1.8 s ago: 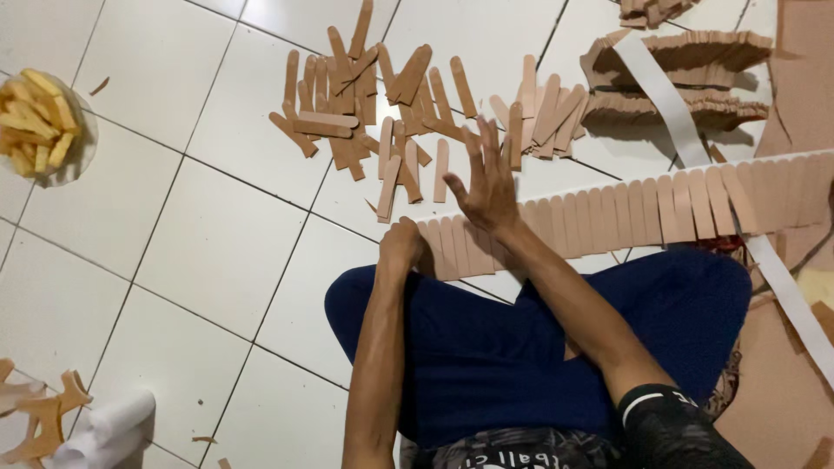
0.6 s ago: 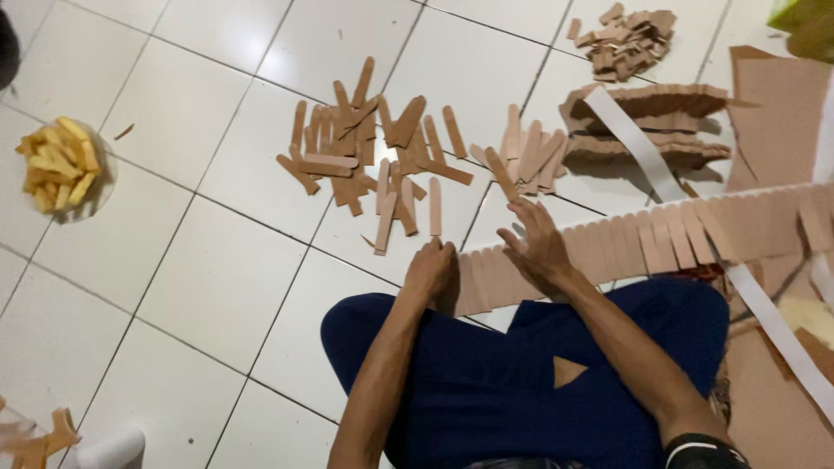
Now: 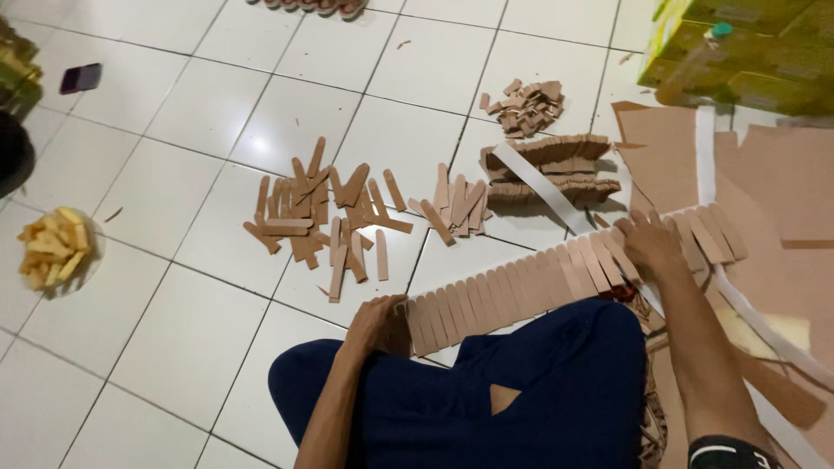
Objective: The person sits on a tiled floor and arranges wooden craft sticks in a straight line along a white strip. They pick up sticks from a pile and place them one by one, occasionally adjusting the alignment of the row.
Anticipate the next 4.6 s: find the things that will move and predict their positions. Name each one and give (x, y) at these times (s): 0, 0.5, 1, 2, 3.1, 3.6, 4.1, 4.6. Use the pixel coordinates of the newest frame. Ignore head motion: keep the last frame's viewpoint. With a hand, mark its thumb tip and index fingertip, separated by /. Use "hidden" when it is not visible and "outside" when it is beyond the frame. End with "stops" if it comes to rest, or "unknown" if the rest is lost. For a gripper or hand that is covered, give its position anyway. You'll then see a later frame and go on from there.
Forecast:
long fringed band of tan sticks: (573, 271) (533, 229) (239, 208) (205, 245) stops
long white strip: (580, 225) (580, 225) (580, 225) (580, 225) (614, 242) (528, 299) (423, 284) (387, 323)
left hand: (390, 316)/(404, 297) (366, 289)/(364, 262) (176, 389)/(158, 374) (297, 306)/(284, 301) (291, 343)/(262, 340) (479, 349)/(460, 262) (318, 318)/(307, 318) (281, 247)/(262, 244)
right hand: (627, 231)/(614, 218) (675, 185)/(678, 186) (259, 64)/(252, 23) (402, 337)/(403, 327) (628, 264)/(645, 249) (612, 177)/(602, 160) (537, 248)/(528, 244) (445, 313)/(446, 319)

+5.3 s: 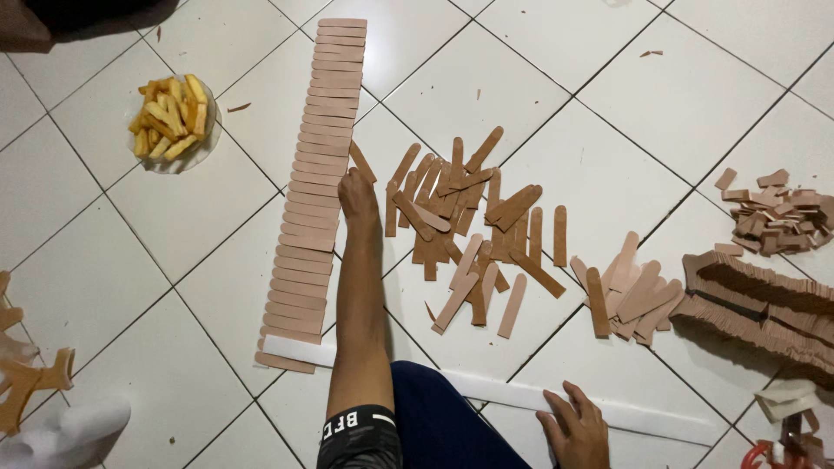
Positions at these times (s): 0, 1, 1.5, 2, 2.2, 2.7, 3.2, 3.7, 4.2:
long white strip: (495, 388) (495, 388) (495, 388) (468, 382) (435, 377) (416, 362) (402, 350) (414, 360) (384, 349)
tan craft stick: (362, 162) (368, 157) (601, 386) outside outside outside outside outside outside
left hand: (371, 174)/(358, 165) (378, 176)/(370, 180) (543, 377)/(536, 369) (514, 388)/(525, 362) (481, 367)/(483, 353) (485, 384)/(484, 362) (470, 368)/(469, 350) (543, 391)/(566, 362) (534, 389)/(555, 366)
right hand: (540, 418)/(548, 395) (542, 409)/(552, 390) (582, 388)/(567, 370) (694, 410)/(698, 403) (656, 404)/(680, 393) (543, 366)/(564, 360) (579, 359)/(605, 348) (624, 398)/(619, 399) (608, 403)/(613, 392)

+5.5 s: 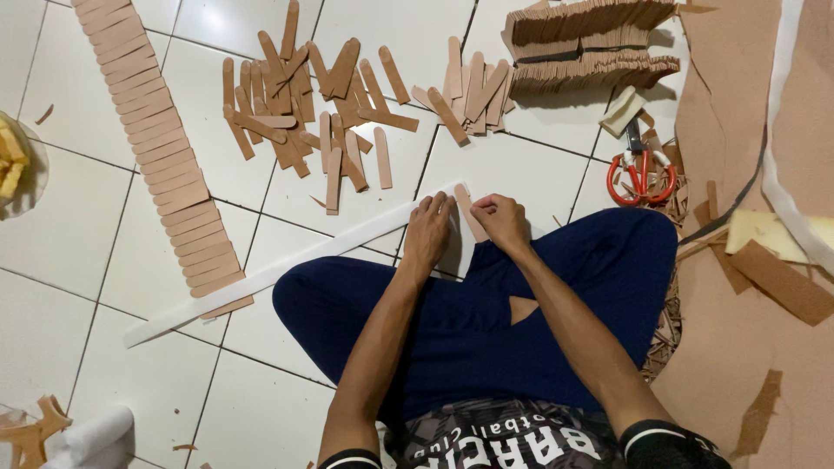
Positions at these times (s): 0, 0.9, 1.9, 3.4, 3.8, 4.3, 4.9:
tan craft stick: (469, 212) (448, 197) stops
tan craft stick: (447, 115) (444, 108) (441, 189) (474, 91) stops
tan craft stick: (383, 158) (383, 158) (383, 158) (454, 168) (496, 89) (495, 80) (495, 80)
tan craft stick: (394, 120) (394, 120) (394, 120) (394, 120) (394, 120) (382, 116) (472, 190)
left hand: (442, 222)/(450, 198) (450, 219)/(459, 187) (436, 183)/(430, 166) (451, 201)/(446, 194) (421, 203)/(417, 195) (426, 204)/(428, 191) (429, 206)/(435, 192)
right hand: (473, 209)/(477, 207) (446, 137)/(456, 119) (453, 187)/(463, 188) (456, 185)/(456, 182) (483, 121)/(494, 117) (392, 131)/(395, 116) (479, 204)/(481, 200)

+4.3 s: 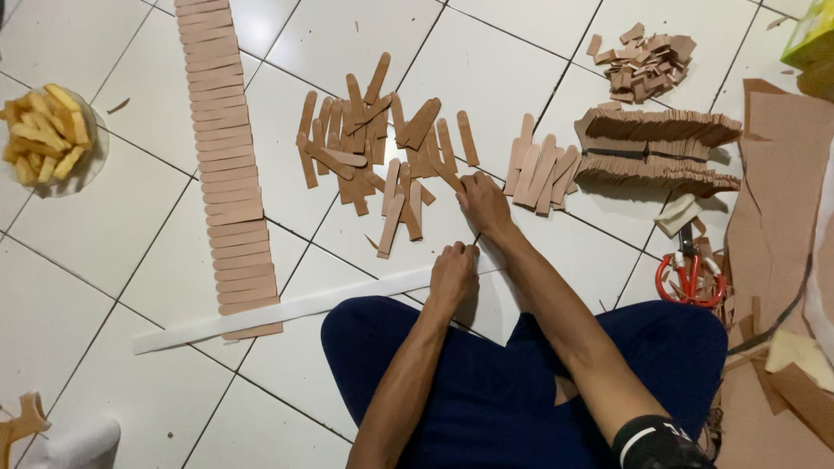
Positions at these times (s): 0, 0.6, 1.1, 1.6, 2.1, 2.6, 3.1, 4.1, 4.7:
tan craft stick: (447, 176) (525, 265) (501, 278) (506, 279) (507, 281) (508, 283) (512, 284) (549, 284) (549, 284)
tan craft stick: (390, 224) (390, 224) (390, 224) (390, 224) (390, 224) (393, 209) (417, 207) (526, 282) (511, 290)
tan craft stick: hidden hidden hidden hidden hidden hidden (421, 215) (481, 194) (481, 194)
left hand: (470, 266)/(474, 253) (474, 268)/(482, 256) (469, 269)/(480, 252) (467, 270)/(481, 254) (473, 276)/(487, 252) (421, 218)/(386, 209) (427, 226)/(421, 221) (467, 256)/(462, 244) (465, 280)/(470, 269)
right hand: (454, 192)/(459, 178) (526, 277)/(526, 273) (502, 285)/(505, 279) (503, 286)/(506, 283) (497, 284)/(507, 284) (503, 285)/(513, 286) (504, 280)/(512, 280) (518, 276)/(521, 269) (494, 283)/(497, 279)

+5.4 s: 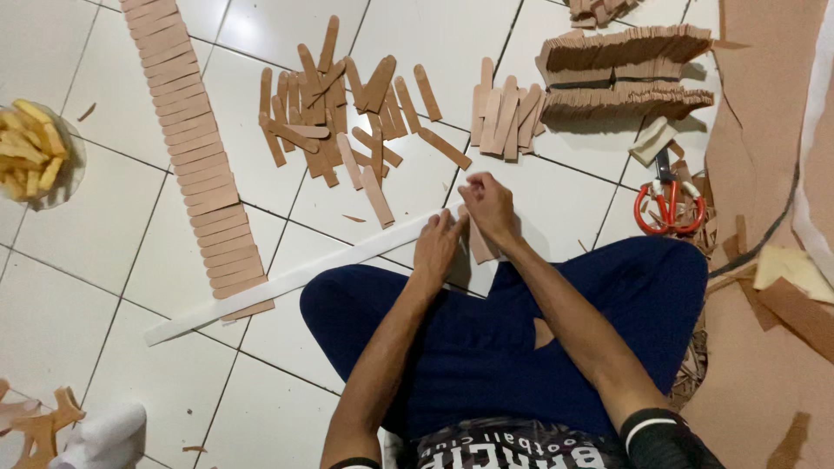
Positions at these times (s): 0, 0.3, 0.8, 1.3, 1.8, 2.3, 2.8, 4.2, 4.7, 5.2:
tan craft stick: (444, 147) (437, 156) (480, 227) (469, 237) (473, 240) (472, 236) (489, 221) stops
tan craft stick: (377, 197) (377, 197) (377, 197) (377, 197) (377, 197) (368, 182) (443, 215) (490, 226) (472, 239) (472, 239)
left hand: (454, 239)/(465, 214) (454, 236)/(457, 223) (451, 235)/(453, 221) (446, 234)/(447, 224) (449, 242)/(458, 212) (396, 197)/(381, 189) (439, 220)/(438, 212) (445, 227)/(449, 204) (448, 236)/(454, 224) (448, 236)/(454, 222)
right hand: (458, 185)/(469, 176) (446, 166)/(451, 150) (488, 233)/(490, 227) (475, 241)/(478, 236) (475, 240)/(478, 235) (477, 236)/(488, 234) (470, 230)/(470, 226) (494, 231)/(496, 226) (478, 238)/(481, 234) (477, 238)/(480, 234)

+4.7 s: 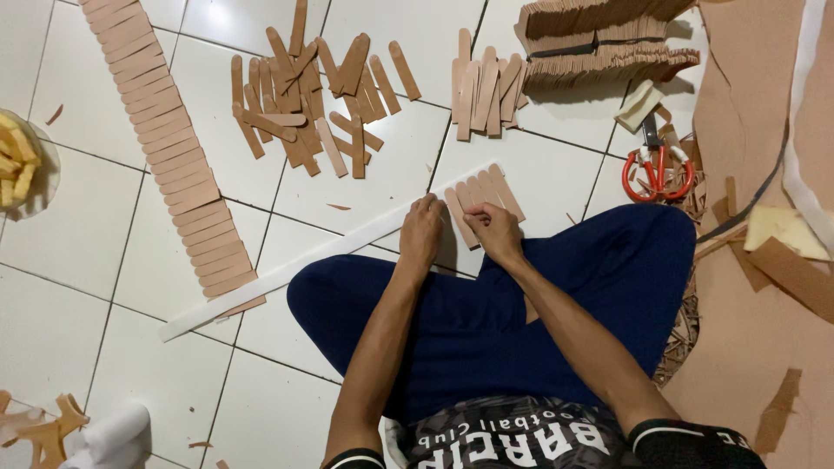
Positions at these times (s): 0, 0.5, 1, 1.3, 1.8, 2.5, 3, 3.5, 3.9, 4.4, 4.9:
tan craft stick: (460, 219) (461, 219) (463, 225) (462, 214) (462, 214) hidden hidden hidden (465, 195) stops
tan craft stick: (358, 147) (358, 147) (358, 147) (358, 147) (344, 143) (455, 188) (481, 204) (472, 208) (460, 214) stops
brown craft stick: hidden hidden hidden hidden (328, 137) (412, 191) (430, 188) (430, 181) hidden hidden hidden
left hand: (436, 217)/(441, 204) (436, 217)/(441, 203) (443, 222)/(452, 198) (402, 163)/(394, 149) (356, 152)/(339, 145) (419, 193)/(420, 193) (438, 213)/(430, 200) (439, 207)/(440, 184) (434, 208)/(440, 195) (435, 213)/(443, 195) (435, 186)/(432, 170)
right hand: (466, 217)/(469, 213) (465, 217)/(469, 213) (465, 214)/(471, 213) (465, 213)/(472, 210) (466, 212)/(473, 211) (455, 193)/(457, 185) (488, 209)/(492, 198) (482, 211)/(484, 206) (466, 215)/(469, 210) stops

